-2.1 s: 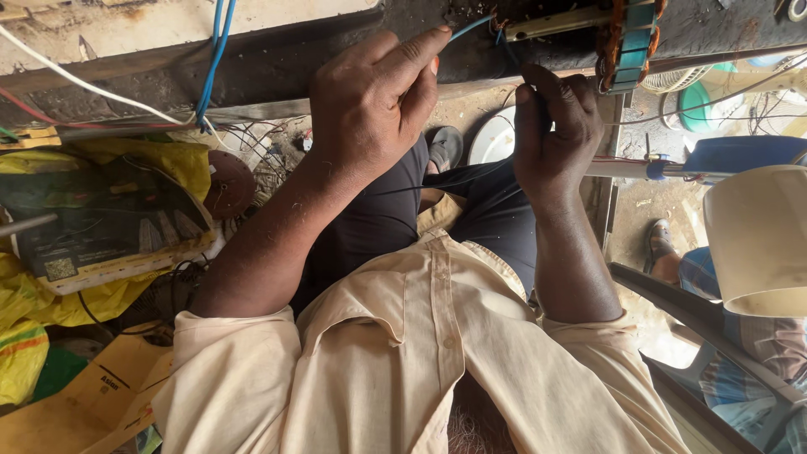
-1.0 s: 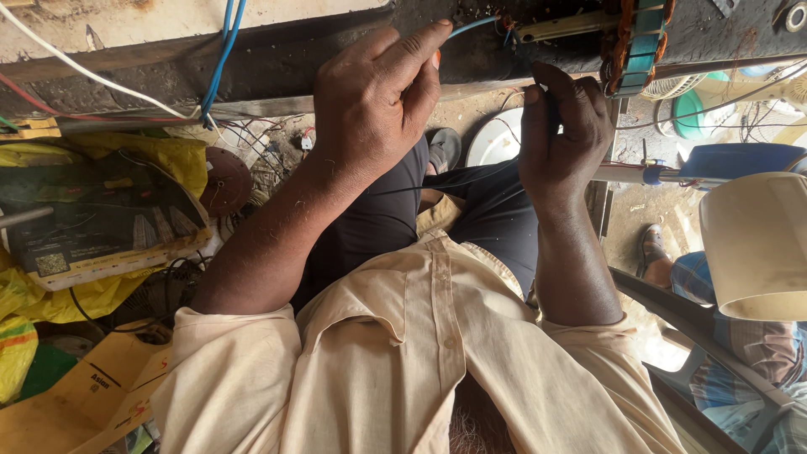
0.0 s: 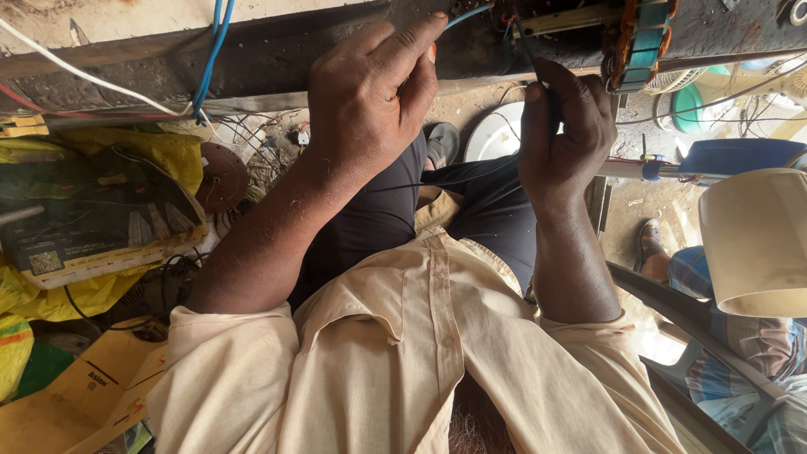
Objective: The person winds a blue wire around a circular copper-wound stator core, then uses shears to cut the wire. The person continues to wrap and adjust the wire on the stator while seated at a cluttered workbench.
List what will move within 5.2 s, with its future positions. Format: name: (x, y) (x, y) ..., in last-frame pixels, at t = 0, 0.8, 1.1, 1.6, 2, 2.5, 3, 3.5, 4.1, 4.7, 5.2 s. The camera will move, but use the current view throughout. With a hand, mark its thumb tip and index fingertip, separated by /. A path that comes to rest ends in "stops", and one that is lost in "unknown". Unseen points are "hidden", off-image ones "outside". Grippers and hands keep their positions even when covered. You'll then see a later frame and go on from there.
copper-wound stator core: (641, 40) (641, 40) (641, 40) (641, 40) (641, 40) (641, 40) (641, 40) (641, 40) outside (627, 8) outside
blue wire lead: (467, 15) (470, 20) (468, 23) (471, 20) (473, 23) (469, 23) outside (499, 15) outside outside outside
blue wire lead with black cord: (527, 50) (525, 57) (522, 56) (530, 52) (524, 55) (525, 56) (531, 93) (537, 128) (672, 82) (629, 73) (646, 89)
left hand: (429, 50)/(435, 18) (421, 50)/(433, 23) (423, 53)/(434, 26) (434, 48)/(444, 17) (433, 49)/(444, 19) (439, 47)/(453, 15) (451, 13)/outside outside/(499, 2) outside outside outside
right hand: (538, 87)/(543, 68) (532, 102)/(540, 80) (527, 99)/(534, 80) (541, 97)/(548, 79) (530, 87)/(537, 68) (533, 86)/(539, 68) (518, 125)/(544, 104) (526, 183)/(557, 143) (656, 117)/(644, 115) (622, 111)/(609, 111) (638, 114)/(642, 104)

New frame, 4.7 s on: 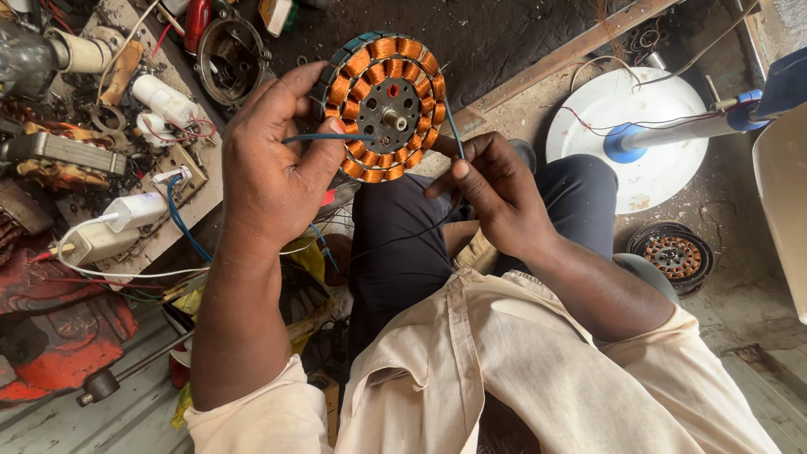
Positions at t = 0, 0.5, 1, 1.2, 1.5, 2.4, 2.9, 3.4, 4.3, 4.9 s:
copper-wound stator core: (382, 108) (365, 105) (359, 99) (354, 103) (378, 102) stops
blue wire lead: (330, 136) (325, 102) (323, 79) (296, 101) (263, 129) (255, 143) hidden hidden hidden hidden
blue wire lead with black cord: (454, 130) (482, 133) (462, 74) (452, 92) (445, 88) (466, 87) (473, 82) (470, 87) (465, 88) (463, 85)
left hand: (338, 120)/(324, 73) (312, 80)/(301, 69) (304, 78)/(285, 86) (292, 108)/(244, 73) (219, 145)/(206, 119) (249, 162)/(237, 147) (246, 152)/(235, 140) (273, 129)/(282, 133) (264, 132)/(269, 152) (294, 141)/(271, 124)
right hand: (461, 168)/(459, 167) (483, 161)/(489, 146) (481, 111)/(477, 90) (481, 121)/(473, 108) (467, 116)/(466, 106) (482, 113)/(479, 99) (496, 110)/(486, 98) (490, 114)/(483, 103) (481, 115)/(479, 101) (478, 112)/(477, 100)

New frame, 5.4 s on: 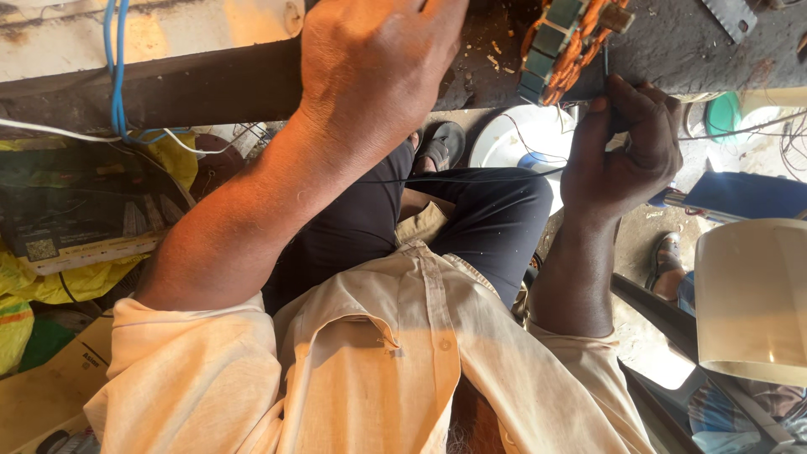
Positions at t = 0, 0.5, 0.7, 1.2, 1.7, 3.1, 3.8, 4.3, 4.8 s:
copper-wound stator core: (570, 35) (570, 35) (570, 35) (570, 35) (570, 35) (570, 35) (570, 35) (570, 35) (574, 55)
blue wire lead: hidden hidden hidden hidden hidden hidden (477, 164) (408, 28) (522, 23)
blue wire lead with black cord: (607, 61) (604, 63) (609, 62) (608, 64) (606, 66) (598, 64) (491, 197) (413, 145) (524, 34)
left hand: (440, 13)/outside outside outside outside outside (438, 1)/outside (477, 213)/(485, 188) (424, 88)/(418, 111) (591, 60)/outside
right hand: (601, 97)/(611, 84) (603, 101)/(613, 88) (606, 104)/(618, 91) (606, 103)/(619, 89) (604, 106)/(615, 89) (599, 109)/(610, 94) (506, 233)/(518, 223) (550, 178)/(572, 170) (621, 104)/(637, 100)

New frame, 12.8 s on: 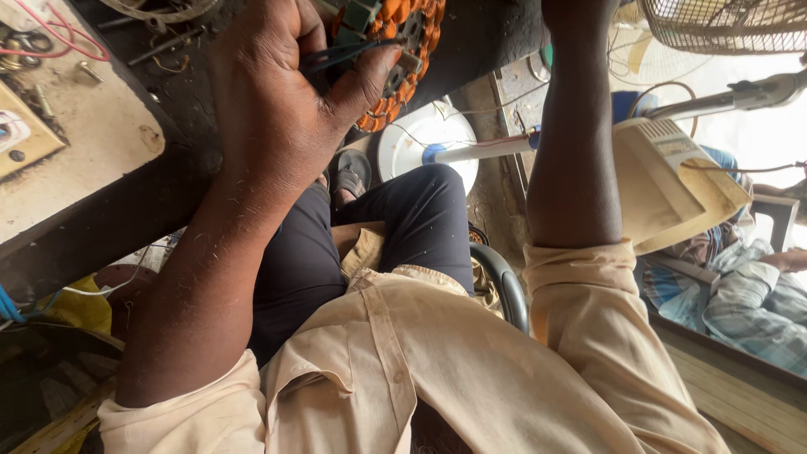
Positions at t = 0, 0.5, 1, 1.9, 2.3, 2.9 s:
copper-wound stator core: (388, 53) (386, 57) (408, 66) (405, 60) (411, 38) (419, 6)
blue wire lead: (347, 50) (341, 46) (372, 43) (369, 18) outside outside
blue wire lead with black cord: (340, 59) (336, 54) (366, 53) (372, 24) outside outside
large metal shears: hidden hidden hidden (607, 169) (422, 165) (414, 136)
left hand: (384, 50)/(312, 55) (381, 46)/(317, 51) (407, 46)/(344, 54) (393, 20)/outside unknown

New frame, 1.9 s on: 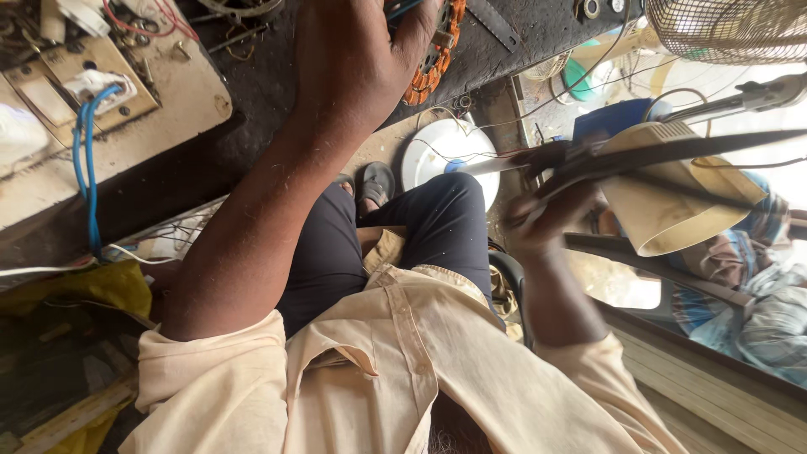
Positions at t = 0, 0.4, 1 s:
copper-wound stator core: (431, 44) (437, 26) (444, 2)
blue wire lead: (401, 8) outside outside
blue wire lead with black cord: (403, 13) outside outside
large metal shears: (624, 161) (445, 160) (437, 132)
right hand: (589, 173)/(580, 155) (414, 201)/(452, 161) (423, 188)/(454, 143)

